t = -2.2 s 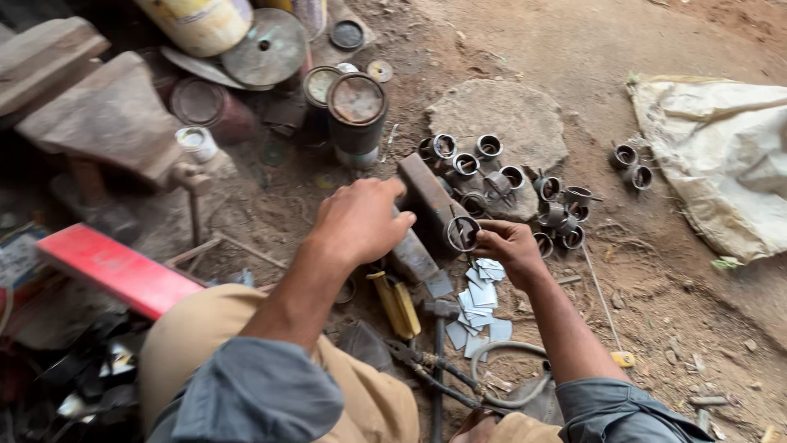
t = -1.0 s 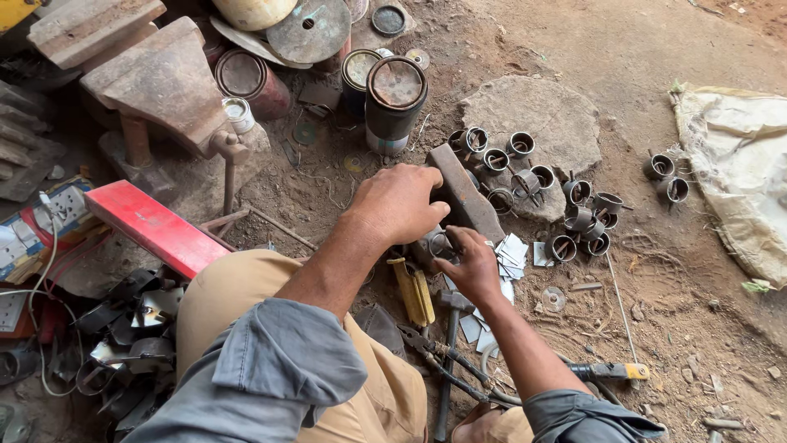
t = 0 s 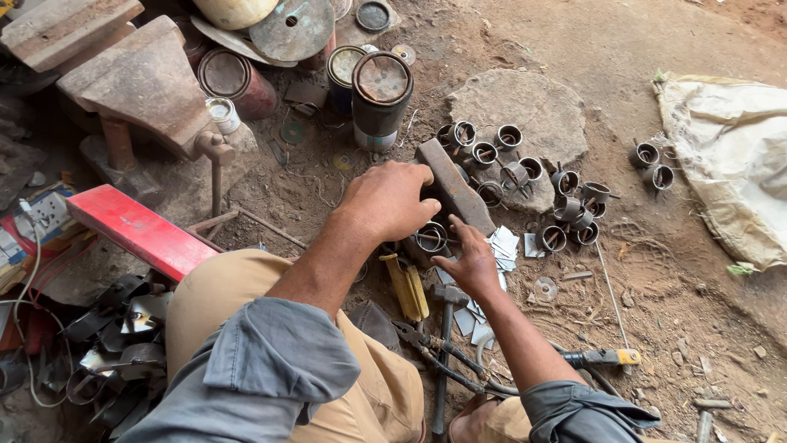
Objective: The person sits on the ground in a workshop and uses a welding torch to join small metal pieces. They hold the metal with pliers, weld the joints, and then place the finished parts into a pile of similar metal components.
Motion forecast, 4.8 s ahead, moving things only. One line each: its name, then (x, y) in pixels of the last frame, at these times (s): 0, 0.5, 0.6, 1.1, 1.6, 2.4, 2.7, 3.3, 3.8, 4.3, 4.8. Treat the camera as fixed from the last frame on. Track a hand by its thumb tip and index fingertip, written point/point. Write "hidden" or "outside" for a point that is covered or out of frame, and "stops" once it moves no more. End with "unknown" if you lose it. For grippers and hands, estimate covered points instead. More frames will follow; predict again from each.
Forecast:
small square metal plate: hidden hidden hidden hidden hidden (497, 283) (498, 289) (434, 238) (430, 234) stops
right hand: (429, 262)/(451, 214) (423, 254)/(438, 215) (422, 254)/(438, 215) (423, 258)/(435, 212) (491, 287)/(494, 279) (481, 289)/(502, 302) (485, 294)/(511, 305) (439, 257)/(449, 230) (437, 248)/(441, 220) (432, 257)/(440, 214) (431, 254)/(434, 217)

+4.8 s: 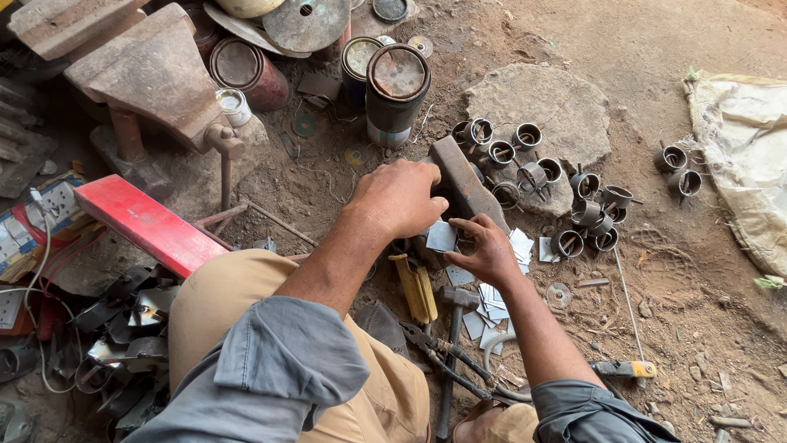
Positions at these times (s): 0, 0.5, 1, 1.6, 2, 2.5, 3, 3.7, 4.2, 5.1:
black-handled pliers: (444, 354) (444, 354) (444, 354) (444, 354) (444, 354) (444, 354) (441, 366) (522, 275) (469, 265) (424, 225)
left hand: (441, 205)/(430, 180) (442, 207)/(431, 182) (441, 207)/(431, 183) (442, 207)/(431, 185) (442, 206)/(430, 185) (444, 210)/(434, 184) (454, 231)/(446, 203) (487, 233)/(439, 179) (503, 277)/(491, 268) (429, 247)/(413, 225)
right hand: (443, 257)/(447, 219) (443, 257)/(446, 218) (444, 257)/(446, 219) (443, 260)/(447, 216) (444, 262)/(450, 210) (478, 265)/(507, 224) (449, 371)/(449, 335) (529, 297)/(523, 277) (464, 297)/(469, 285) (474, 260)/(492, 233)

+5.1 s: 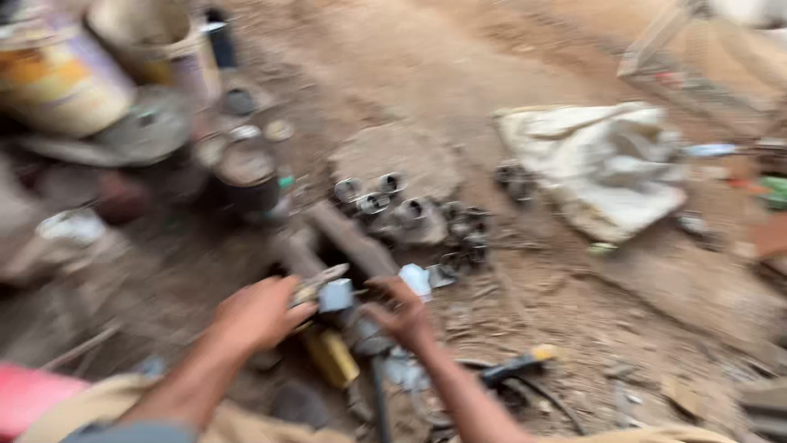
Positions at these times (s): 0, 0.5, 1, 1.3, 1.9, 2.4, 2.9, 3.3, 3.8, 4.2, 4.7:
black-handled pliers: (307, 290) (288, 302) (287, 304) (287, 304) (286, 306) (275, 298) stops
left hand: (312, 310)/(294, 294) (304, 323)/(287, 308) (304, 326)/(288, 312) (303, 326)/(287, 314) (303, 326)/(286, 316) (300, 314)/(284, 305) (296, 311)/(278, 299) (295, 313)/(279, 302) stops
right hand: (361, 308)/(370, 279) (338, 313)/(330, 262) (338, 313)/(330, 260) (336, 314)/(329, 257) (332, 314)/(326, 256) (329, 313)/(327, 250) stops

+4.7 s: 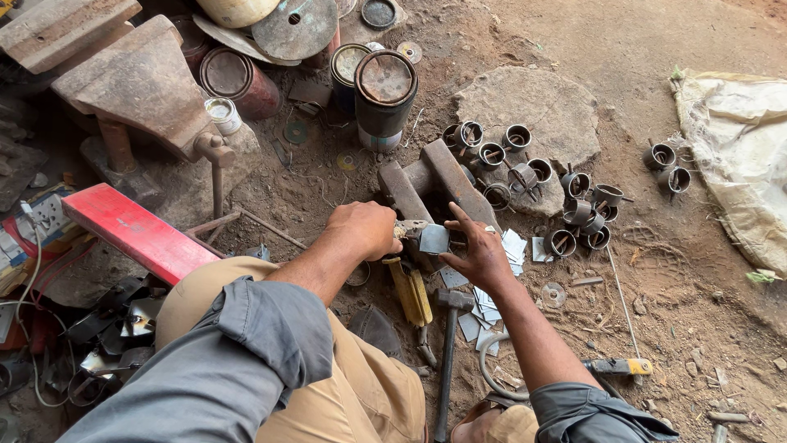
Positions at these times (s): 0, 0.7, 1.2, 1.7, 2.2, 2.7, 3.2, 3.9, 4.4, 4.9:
black-handled pliers: (400, 229) (400, 230) (402, 231) (406, 236) (406, 242) stops
yellow and black welding electrode holder: (617, 365) (617, 365) (617, 365) (617, 365) (617, 365) (617, 365) (617, 365) (617, 365) (613, 372) (689, 396)
left hand: (398, 248)/(382, 234) (398, 249)/(380, 236) (399, 250)/(383, 235) (403, 256)/(388, 240) (402, 261)/(389, 245) (403, 260)/(390, 245) (404, 260)/(390, 246) (400, 260)/(387, 250) (401, 260)/(389, 243) (401, 262)/(388, 249)
right hand: (434, 257)/(445, 192) (433, 257)/(445, 194) (433, 257)/(445, 194) (433, 261)/(446, 194) (434, 257)/(447, 194) (435, 258)/(447, 194) (434, 257)/(447, 192) (448, 249)/(468, 197) (666, 340)/(693, 380) (690, 362)/(684, 372)

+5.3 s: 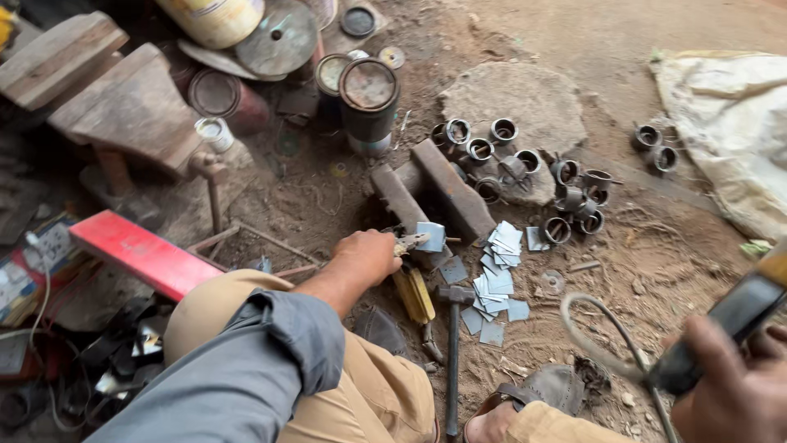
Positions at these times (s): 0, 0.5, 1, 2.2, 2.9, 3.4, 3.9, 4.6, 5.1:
yellow and black welding electrode holder: (726, 317) (578, 372) (560, 371) (560, 371) (566, 373) (560, 373) (570, 375) (558, 373) (556, 374)
left hand: (396, 264)/(385, 253) (397, 266)/(384, 251) (398, 265)/(384, 251) (395, 264)/(383, 255) (400, 260)/(402, 246) (397, 265)/(385, 255) stops
right hand: (688, 331)/(699, 334) (543, 377)/(570, 367) (521, 378)/(546, 366) (520, 376)/(546, 364) (526, 381)/(554, 355) (522, 376)/(544, 363) (528, 375)/(554, 370) (521, 377)/(543, 364) (520, 383)/(549, 345)

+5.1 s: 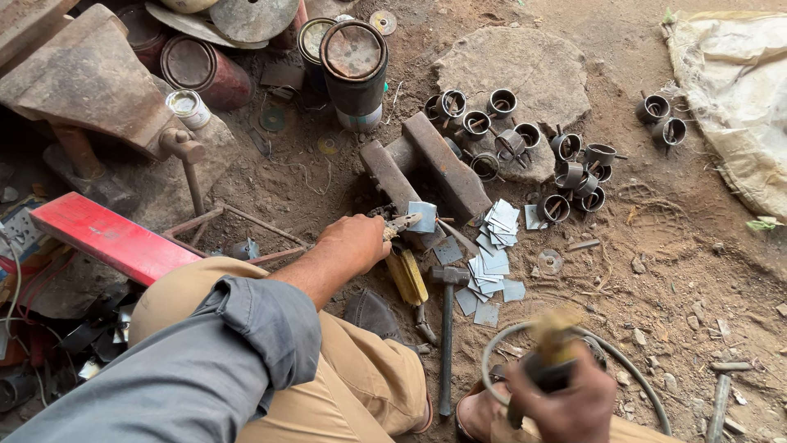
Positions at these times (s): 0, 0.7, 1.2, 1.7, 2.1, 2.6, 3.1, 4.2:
black-handled pliers: (392, 226) (393, 228) (393, 228) (392, 228) (392, 228) (387, 227) (480, 301) (485, 339)
yellow and black welding electrode holder: (550, 362) (562, 358) (559, 357) (583, 359) (562, 357) (595, 356) (676, 361) (690, 360)
left hand: (386, 246)/(372, 238) (387, 248)/(372, 238) (386, 247)/(372, 238) (387, 247)/(373, 238) (389, 247)/(373, 237) (387, 242)/(372, 234) (483, 315)/(460, 283) (409, 232)/(416, 195)
right hand: (513, 370)/(544, 330) (522, 364)/(547, 358) (518, 360)/(544, 357) (538, 359)/(565, 352) (521, 362)/(547, 358) (548, 351)/(576, 348) (647, 337)/(666, 341) (652, 342)/(670, 345)

